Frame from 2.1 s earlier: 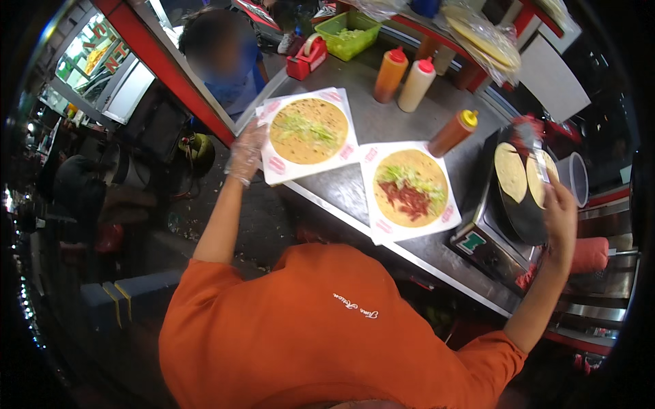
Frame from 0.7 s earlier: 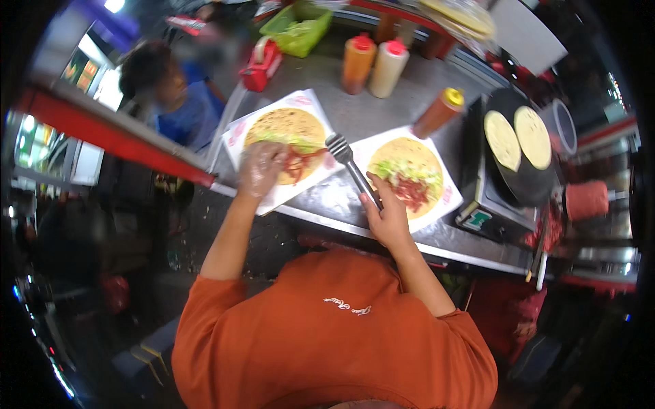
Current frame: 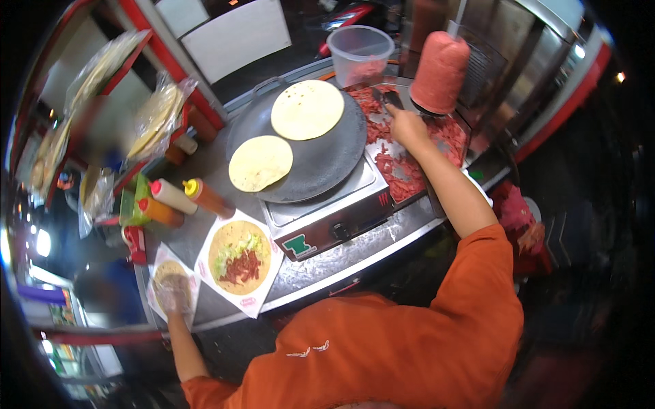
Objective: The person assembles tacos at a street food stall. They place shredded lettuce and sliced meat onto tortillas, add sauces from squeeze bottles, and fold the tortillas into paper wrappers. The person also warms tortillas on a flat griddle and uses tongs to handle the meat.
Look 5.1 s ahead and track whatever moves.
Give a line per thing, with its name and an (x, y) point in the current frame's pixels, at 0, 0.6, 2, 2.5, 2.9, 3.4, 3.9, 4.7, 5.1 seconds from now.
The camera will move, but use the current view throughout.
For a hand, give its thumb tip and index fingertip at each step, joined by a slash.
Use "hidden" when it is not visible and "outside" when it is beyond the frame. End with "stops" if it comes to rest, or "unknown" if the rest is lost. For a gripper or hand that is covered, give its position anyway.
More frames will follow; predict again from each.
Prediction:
metal tongs: (387, 100) (343, 104) (296, 273) (228, 290) (203, 294) (280, 270) (311, 119) (270, 134) (371, 113)
medium plain tortilla: (260, 163) (260, 163) (260, 163) (260, 163) (260, 163) (260, 163) (260, 163) (242, 135) (269, 170)
large plain tortilla: (307, 109) (307, 109) (307, 109) (307, 109) (307, 109) (307, 109) (305, 107) (289, 103) (289, 103)
portion of sliced red meat: (375, 96) (317, 110) (262, 259) hidden hidden hidden hidden hidden hidden
left hand: (182, 283)/(178, 280) (211, 284)/(206, 275) (250, 281)/(245, 276) (223, 298)/(223, 293) (191, 310)/(189, 306) (203, 284)/(196, 280) (277, 281)/(272, 273) (255, 312)/(256, 304) (252, 321)/(252, 316)
right hand: (389, 120)/(385, 108) (371, 131)/(362, 113) (315, 293)/(307, 273) (251, 309)/(238, 292) (224, 308)/(214, 291) (299, 294)/(297, 271) (346, 130)/(335, 118) (294, 156)/(290, 140) (375, 115)/(381, 126)

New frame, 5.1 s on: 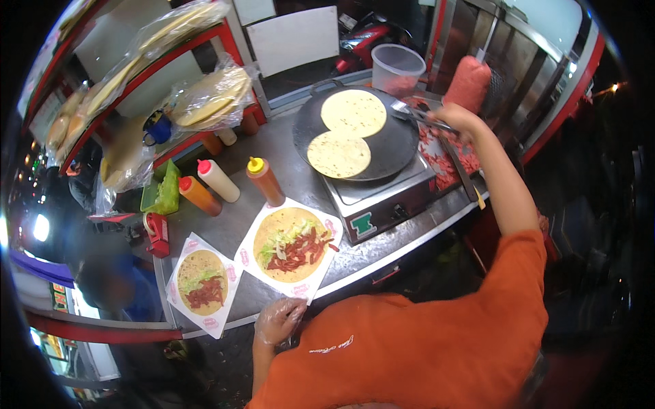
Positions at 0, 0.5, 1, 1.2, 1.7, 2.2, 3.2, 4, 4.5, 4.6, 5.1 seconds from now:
metal tongs: (420, 117) (427, 128) (431, 102) (413, 97) (214, 276) (223, 270) (353, 260) (337, 244) (360, 197) (398, 165) (368, 128)
medium plain tortilla: (339, 154) (339, 154) (339, 154) (339, 154) (339, 154) (339, 154) (339, 154) (339, 154) (339, 154) (339, 154) (335, 140)
left hand: (305, 309)/(305, 303) (332, 297)/(330, 293) (371, 293)/(370, 286) (331, 299)/(331, 297) (198, 313)/(206, 309) (201, 292)/(206, 291) (304, 266)/(300, 261) (288, 235)/(280, 224) (175, 16)/(165, 24) (186, 14)/(173, 22) (187, 17)/(172, 25)
right hand: (423, 118)/(426, 127) (428, 135)/(433, 135) (440, 111)/(442, 107) (433, 113)/(430, 105) (239, 284)/(232, 273) (246, 278)/(240, 268) (370, 279)/(371, 262) (350, 265)/(351, 249) (384, 233)/(390, 207) (424, 199)/(425, 173) (389, 154)/(385, 150)

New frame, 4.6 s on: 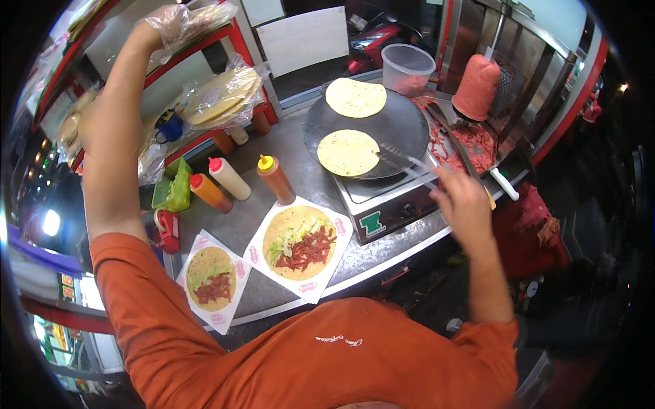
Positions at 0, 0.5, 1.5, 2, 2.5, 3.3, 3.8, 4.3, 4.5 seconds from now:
metal tongs: (407, 164) (377, 127) (398, 92) (408, 108) (430, 101) (419, 129) (418, 128) (404, 107) (407, 119)
medium plain tortilla: (348, 152) (345, 139) (350, 158) (350, 158) (350, 158) (350, 158) (350, 158) (352, 155) (346, 155)
large plain tortilla: (355, 97) (355, 97) (356, 106) (368, 103) (385, 109) (385, 121) (395, 125) stops
small plain tortilla: hidden hidden hidden (186, 23) (183, 15) (274, 175) (335, 115) (336, 109) (336, 109)
left hand: (196, 16)/(183, 23) (196, 18)/(182, 26) (179, 24)/(167, 35) (171, 34)/(182, 17) (168, 11)/(173, 4) (251, 143)/(241, 132) (339, 107)/(329, 111) (352, 155)/(338, 157) (392, 225)/(394, 208)
right hand: (433, 198)/(434, 171) (399, 152)/(394, 148) (413, 94)/(418, 100) (421, 121)/(423, 106) (439, 124)/(435, 112) (439, 133)/(431, 121) (438, 139)/(434, 128) (422, 123)/(418, 112) (434, 127)/(429, 114)

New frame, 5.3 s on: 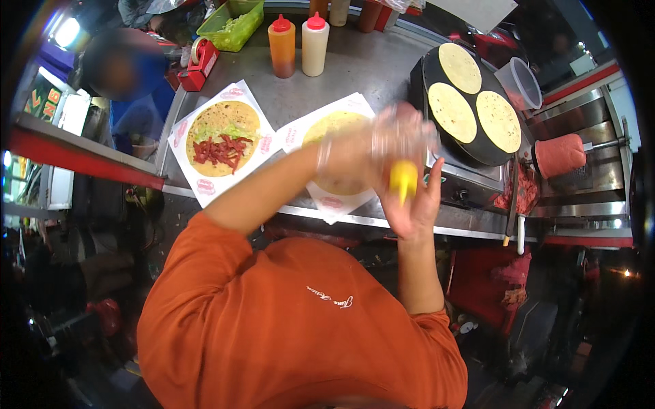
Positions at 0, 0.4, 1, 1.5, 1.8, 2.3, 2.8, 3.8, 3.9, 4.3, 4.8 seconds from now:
red sauce bottle with yellow cap: (402, 153) (384, 147) (392, 114) (273, 93) (232, 112) (249, 42) stops
white mayonnaise bottle with red cap: (314, 46) (314, 46) (314, 46) (314, 46) (314, 46) (323, 46) (433, 143) (387, 133) (386, 139) (392, 143) (408, 150)
left hand: (380, 187)/(417, 147) (281, 260)/(296, 246) (262, 237)/(275, 223) (227, 220)/(243, 216) (205, 158)/(245, 163) (269, 46)/(238, 26) (295, 247)/(328, 214) (238, 244)/(235, 246) (238, 239)/(235, 241) (247, 223)/(243, 223) (248, 234)/(246, 233)
right hand: (445, 162)/(416, 144) (359, 144)/(383, 131) (373, 117)/(392, 108) (251, 95)/(271, 78) (211, 127)/(241, 86) (306, 64)/(330, 47) (408, 130)/(408, 121) (387, 118)/(404, 110) (394, 118)/(414, 111) (398, 119)/(419, 109) (405, 125)/(429, 114)

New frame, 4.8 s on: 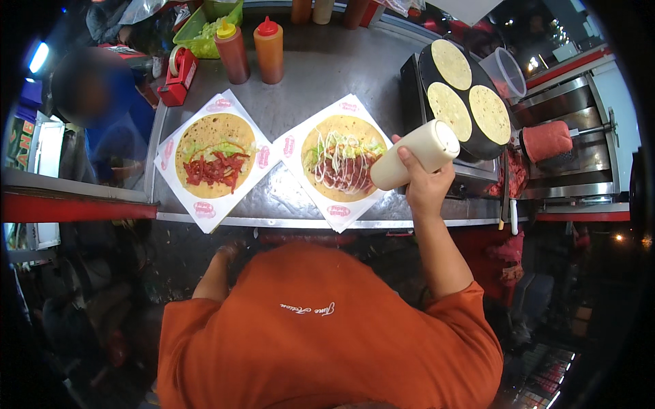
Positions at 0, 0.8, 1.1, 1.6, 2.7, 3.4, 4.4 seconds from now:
white mayonnaise bottle with red cap: (414, 155) (439, 146) (439, 138) (279, 102) (236, 120) (197, 101) (249, 101)
left hand: (245, 245)/(243, 244) (238, 249)/(237, 244) (233, 242)/(234, 242) (225, 249)/(227, 248) (215, 263)/(212, 261) (219, 260)/(218, 259) (209, 253)/(220, 241)
right hand: (410, 131)/(431, 117) (439, 134)/(456, 129) (434, 126)/(446, 123) (274, 103)/(289, 87) (223, 93)/(239, 79) (180, 100)/(197, 84) (235, 92)/(249, 78)

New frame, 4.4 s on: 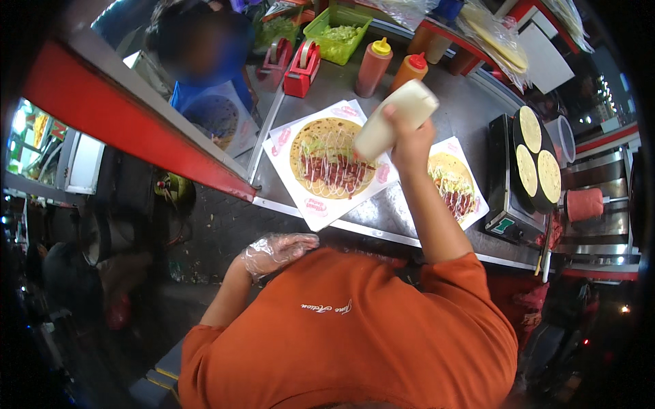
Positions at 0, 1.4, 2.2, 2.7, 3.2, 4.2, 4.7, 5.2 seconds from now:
metal tongs: hidden (536, 203) (540, 200) (540, 211) (584, 173) (549, 127) (537, 147) (538, 165)
white mayonnaise bottle with red cap: (395, 121) (424, 92) (451, 103) stops
large plain tortilla: (549, 176) (549, 176) (549, 176) (549, 176) (566, 169) (552, 183) stops
left hand: (305, 250)/(313, 241) (428, 109)/(409, 76) (434, 254)/(432, 244) (419, 253)/(422, 242) (474, 269)/(478, 259) (471, 279)/(467, 268) (474, 270)/(473, 260) (473, 270)/(471, 259)
right hand: (388, 109)/(396, 100) (535, 215)/(539, 212) (550, 227)/(552, 207) (544, 234)/(540, 238) (591, 194)/(590, 185) (557, 148)/(552, 144) (543, 159)/(543, 156) (539, 192)/(540, 183)

